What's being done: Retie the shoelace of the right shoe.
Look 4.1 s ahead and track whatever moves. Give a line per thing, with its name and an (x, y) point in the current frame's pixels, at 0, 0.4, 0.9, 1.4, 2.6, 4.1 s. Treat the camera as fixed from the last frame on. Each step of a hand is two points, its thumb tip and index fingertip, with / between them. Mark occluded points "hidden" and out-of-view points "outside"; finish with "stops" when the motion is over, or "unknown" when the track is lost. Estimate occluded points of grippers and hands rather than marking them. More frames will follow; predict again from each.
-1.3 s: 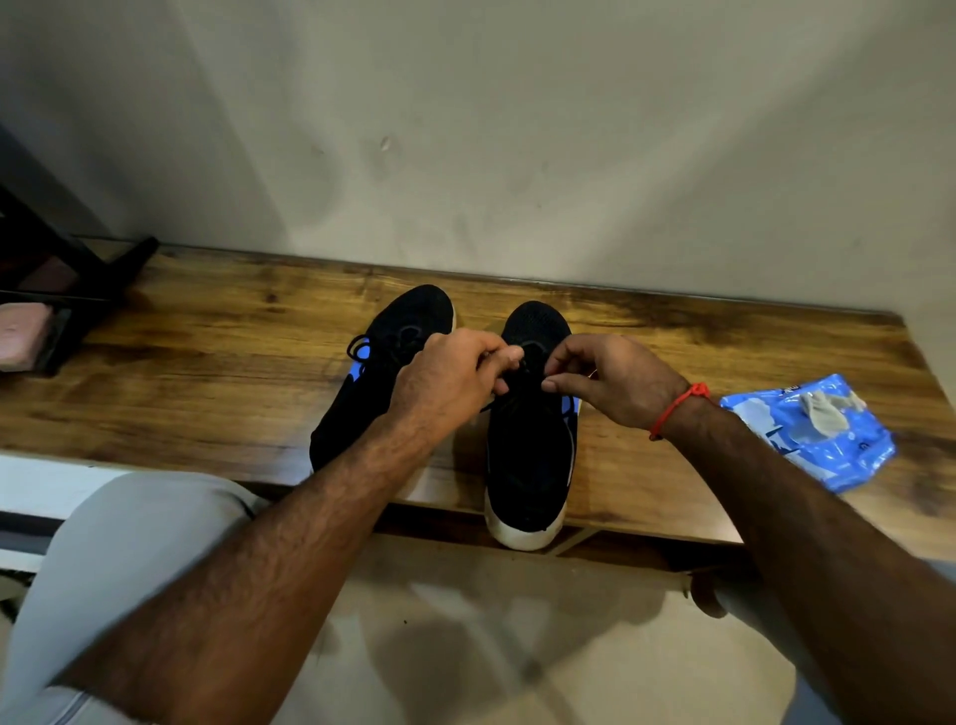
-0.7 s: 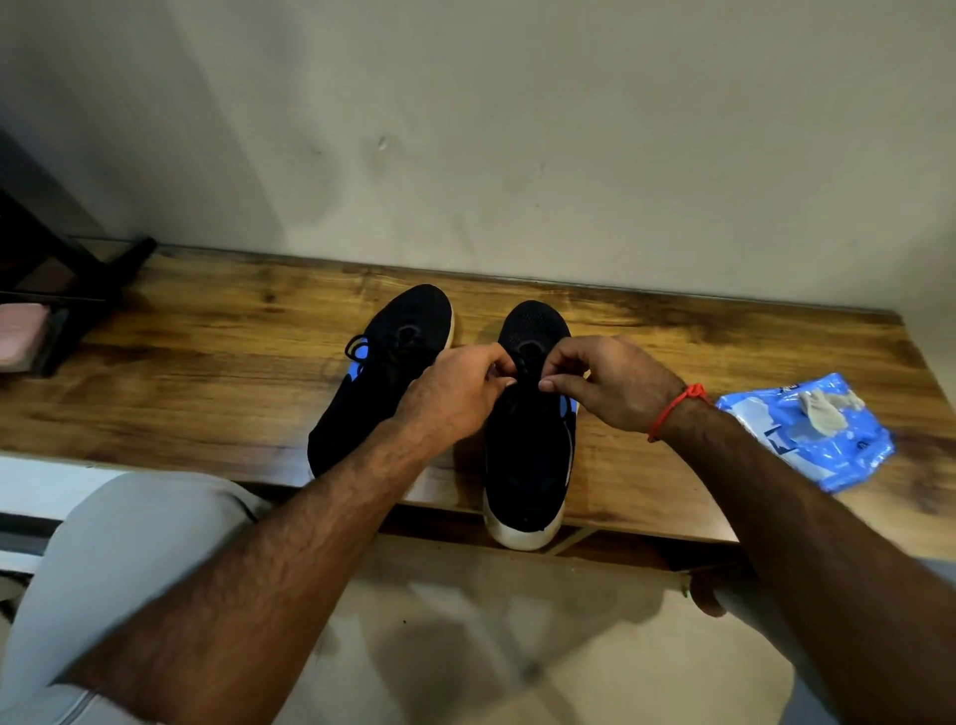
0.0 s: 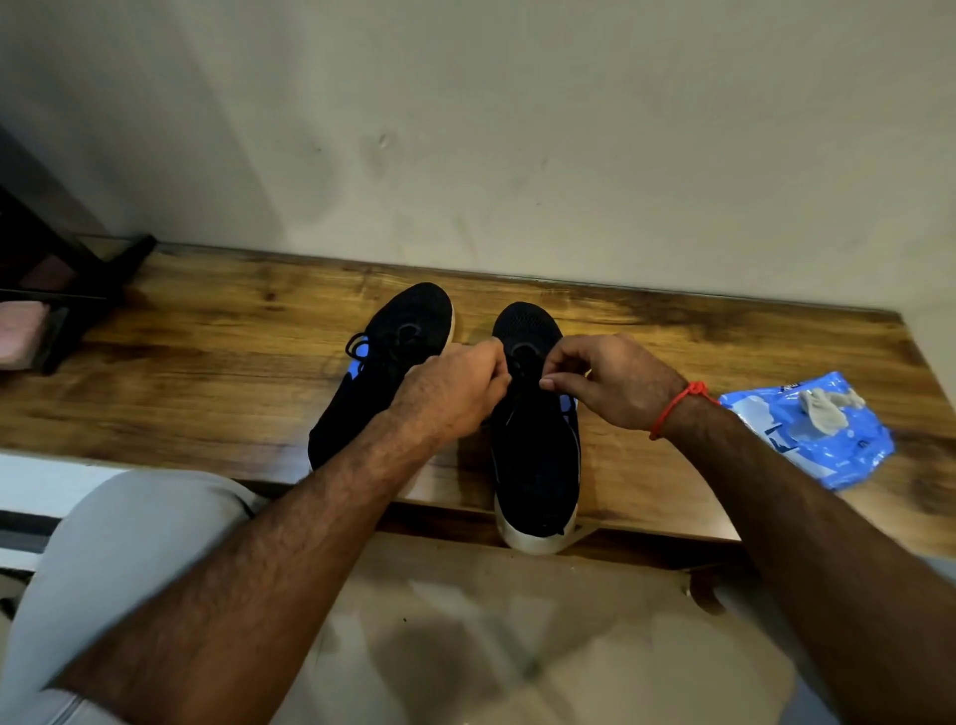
black sneaker with blue patch: (376, 378) (376, 378) (376, 378) (376, 378) (410, 396) (395, 338)
black sneaker with blue patch: (533, 428) (533, 428) (529, 418) (531, 419) (523, 425) (528, 352)
left hand: (511, 371)/(504, 375) (516, 366)/(513, 361) (492, 374)/(485, 363) (491, 336)/(506, 308) (440, 447)/(397, 342) (409, 381)/(386, 326)
right hand: (543, 381)/(545, 381) (547, 378)/(549, 373) (563, 392)/(580, 378) (559, 347)/(565, 288) (530, 451)/(548, 386) (488, 393)/(498, 335)

